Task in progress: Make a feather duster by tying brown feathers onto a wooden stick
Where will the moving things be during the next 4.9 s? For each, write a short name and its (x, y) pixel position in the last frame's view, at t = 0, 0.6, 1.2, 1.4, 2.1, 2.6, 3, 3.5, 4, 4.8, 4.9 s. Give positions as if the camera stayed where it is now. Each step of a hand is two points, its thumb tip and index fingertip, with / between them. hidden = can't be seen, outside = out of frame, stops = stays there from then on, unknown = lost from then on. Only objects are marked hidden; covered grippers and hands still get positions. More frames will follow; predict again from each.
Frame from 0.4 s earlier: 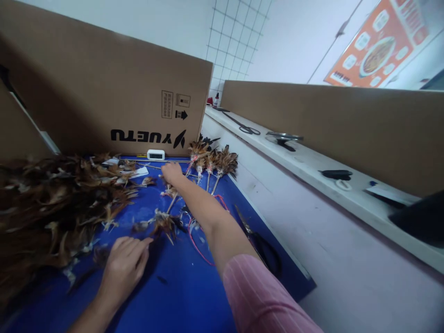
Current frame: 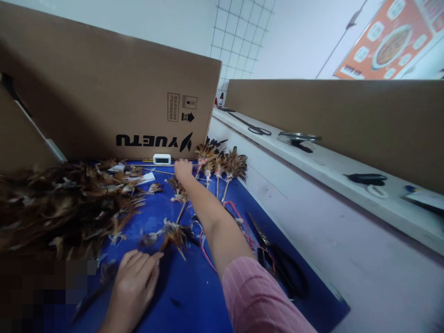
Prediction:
brown and black feather duster on wooden stick: (199, 168) (210, 160) (225, 147) (229, 144) (224, 147) (217, 152) (217, 153) (219, 153) (211, 162) (196, 167) (198, 167)
left hand: (157, 262)/(164, 256) (158, 261)/(165, 255) (159, 262)/(165, 257) (160, 263)/(165, 258) (160, 263)/(167, 260) (161, 263)/(167, 259) (161, 263)/(166, 259) (161, 262)/(166, 258) (161, 266)/(169, 255) (157, 263)/(164, 271) (159, 263)/(166, 268)

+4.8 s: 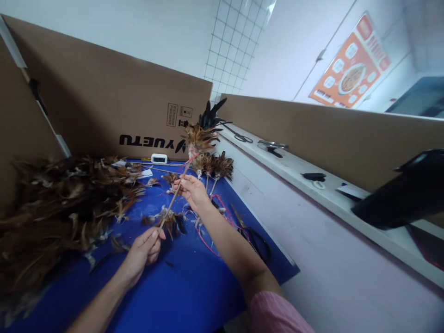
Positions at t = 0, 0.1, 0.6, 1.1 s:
right hand: (180, 180)/(182, 178) (180, 181)/(183, 180) (183, 184)/(186, 184) (192, 187)/(184, 183)

